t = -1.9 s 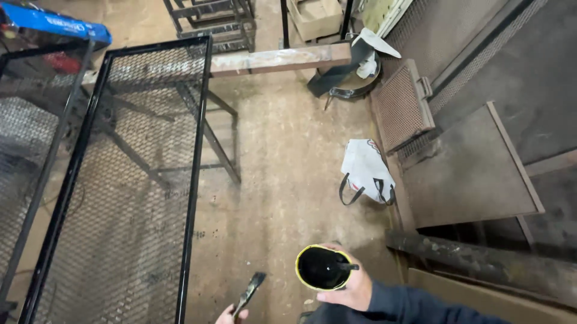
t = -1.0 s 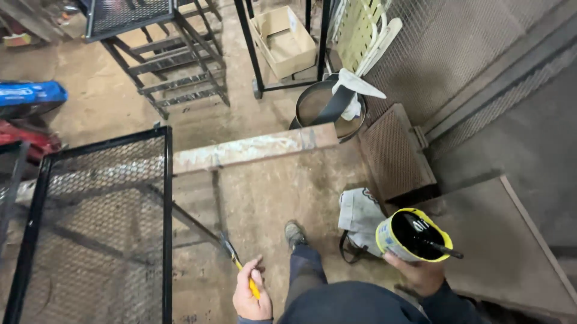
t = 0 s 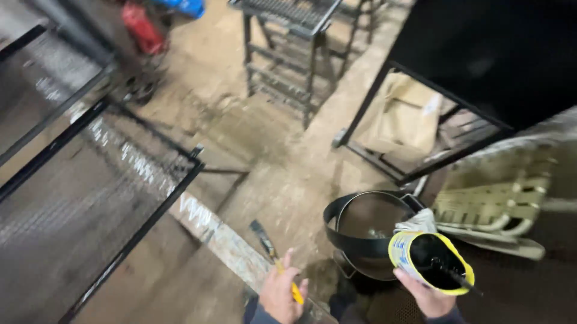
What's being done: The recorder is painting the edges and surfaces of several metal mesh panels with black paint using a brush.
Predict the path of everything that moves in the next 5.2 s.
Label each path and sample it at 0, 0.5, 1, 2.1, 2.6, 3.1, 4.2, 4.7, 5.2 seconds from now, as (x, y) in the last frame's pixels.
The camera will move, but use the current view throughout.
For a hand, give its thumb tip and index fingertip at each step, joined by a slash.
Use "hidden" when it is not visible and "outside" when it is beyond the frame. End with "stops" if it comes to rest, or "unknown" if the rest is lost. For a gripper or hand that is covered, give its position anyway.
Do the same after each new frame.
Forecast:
yellow-handled paintbrush: (277, 261) (247, 313) (258, 313) hidden (222, 162) (205, 80) outside outside outside
yellow paint can with stir stick: (431, 262) (379, 205) (330, 204) (254, 107) (282, 51) (277, 31) outside outside outside
left hand: (300, 283)/(295, 272) (287, 306)/(266, 303) (302, 311)/(273, 305) unknown
right hand: (398, 275)/(418, 249) (362, 230)/(362, 209) (320, 235)/(314, 211) (259, 128)/(243, 112) (272, 75)/(271, 55) (266, 48)/(269, 32) outside outside outside

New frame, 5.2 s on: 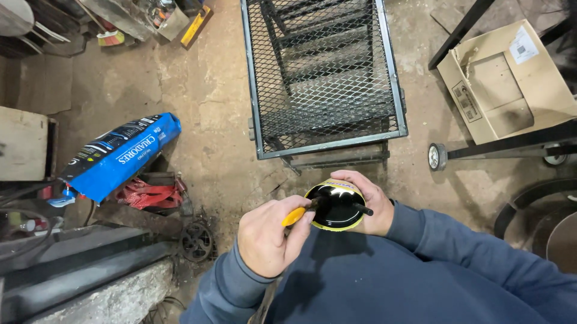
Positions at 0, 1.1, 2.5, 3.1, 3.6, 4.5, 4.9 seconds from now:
yellow-handled paintbrush: (308, 208) (283, 138) (332, 132) (366, 137) (365, 136) (366, 140) (361, 140)
yellow paint can with stir stick: (334, 205) (410, 177) (437, 208) (450, 205) (461, 210) (461, 210) (461, 205)
left hand: (309, 215)/(304, 202) (260, 138)/(272, 134) (330, 134)/(334, 132) (363, 138)/(366, 135) (363, 133)/(367, 133) (365, 140)/(365, 139) (359, 140)/(358, 139)
right hand: (335, 225)/(333, 177) (378, 190)/(406, 156) (398, 206)/(442, 183) (410, 204)/(453, 181) (420, 210)/(467, 187) (421, 209)/(465, 184) (420, 205)/(464, 180)

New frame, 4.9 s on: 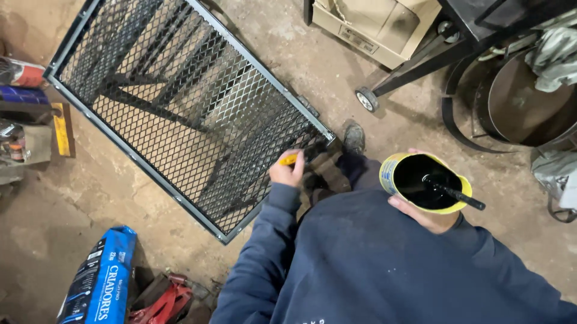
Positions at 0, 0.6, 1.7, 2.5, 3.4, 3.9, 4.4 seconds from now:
yellow-handled paintbrush: (300, 155) (287, 171) (332, 245) (328, 231) (282, 214) (258, 183) (262, 188)
yellow paint can with stir stick: (425, 183) (420, 184) (346, 199) (341, 203) (353, 197) (394, 188) (398, 195)
left hand: (298, 156)/(297, 155) (287, 165)/(285, 165) (339, 251)/(336, 237) (330, 238)/(327, 223) (277, 220)/(272, 207) (260, 182)/(259, 175) (262, 189)/(261, 184)
right hand: (392, 202)/(413, 158) (388, 203)/(409, 158) (335, 216)/(352, 169) (330, 221)/(346, 172) (339, 217)/(350, 168) (367, 211)/(375, 185) (369, 217)/(379, 188)

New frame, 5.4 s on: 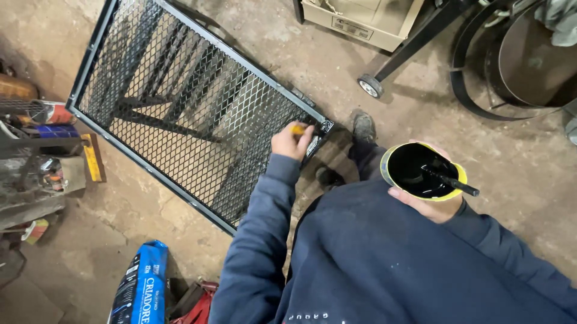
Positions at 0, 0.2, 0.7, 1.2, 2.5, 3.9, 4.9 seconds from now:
yellow-handled paintbrush: (306, 131) (282, 164) (271, 179) (279, 167) (306, 140) (275, 210) (224, 226)
yellow paint can with stir stick: (422, 171) (417, 167) (406, 166) (402, 167) (413, 119) (380, 101) (332, 133)
left hand: (311, 130)/(305, 131) (285, 160)/(282, 159) (272, 176)/(272, 175) (283, 171)/(277, 169) (305, 140)/(302, 141) (275, 204)/(275, 206) (222, 228)/(211, 225)
right hand: (393, 192)/(411, 148) (388, 189)/(406, 145) (381, 192)/(393, 146) (376, 193)/(390, 143) (389, 152)/(395, 97) (364, 115)/(356, 85) (330, 130)/(316, 110)

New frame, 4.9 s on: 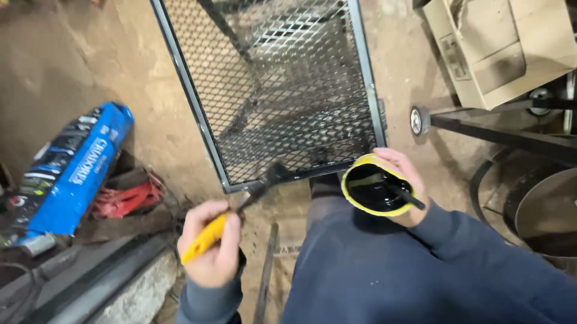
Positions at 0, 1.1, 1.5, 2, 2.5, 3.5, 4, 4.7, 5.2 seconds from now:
yellow-handled paintbrush: (234, 213) (335, 247) (333, 244) (228, 220) (252, 184) (253, 192) (304, 188) (220, 197) (218, 192)
yellow paint can with stir stick: (377, 185) (356, 205) (354, 205) (362, 194) (368, 191) (381, 193) (392, 191) (385, 192) (378, 191)
left hand: (231, 215)/(222, 204) (340, 253)/(334, 238) (338, 251)/(332, 236) (203, 220)/(213, 216) (249, 179)/(250, 183) (254, 194)/(254, 189) (300, 192)/(296, 181) (223, 194)/(220, 191) (217, 188)/(215, 190)
right hand: (378, 183)/(379, 153) (353, 217)/(360, 171) (353, 220)/(359, 169) (354, 205)/(364, 160) (360, 194)/(364, 159) (358, 214)/(375, 164) (367, 213)/(387, 161) (371, 202)/(377, 162) (354, 213)/(367, 161)

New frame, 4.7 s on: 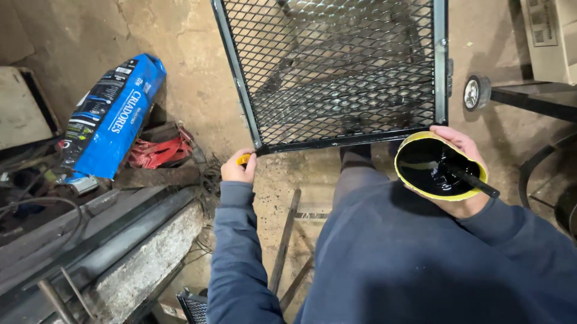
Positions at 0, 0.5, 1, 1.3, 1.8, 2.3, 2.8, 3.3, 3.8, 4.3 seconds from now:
yellow-handled paintbrush: (252, 157) (250, 152) (245, 148) (252, 145) (273, 166) (293, 167) (246, 157) (252, 152) (267, 153) (240, 157)
yellow paint can with stir stick: (440, 167) (432, 165) (426, 160) (426, 157) (427, 154) (426, 160) (431, 164) (422, 166) (419, 159) (415, 154)
left hand: (254, 154)/(252, 151) (249, 147)/(247, 149) (247, 140)/(240, 145) (256, 140)/(249, 145) (273, 166)/(271, 159) (297, 165)/(291, 157) (250, 153)/(250, 154) (254, 144)/(249, 149) (270, 148)/(269, 150) (241, 152)/(242, 155)
right hand: (421, 176)/(435, 132) (399, 186)/(425, 129) (391, 184)/(418, 126) (395, 182)/(419, 125) (390, 178)/(417, 118) (393, 184)/(413, 124) (397, 187)/(421, 128) (389, 186)/(414, 129) (387, 182)/(412, 126) (383, 176)/(406, 122)

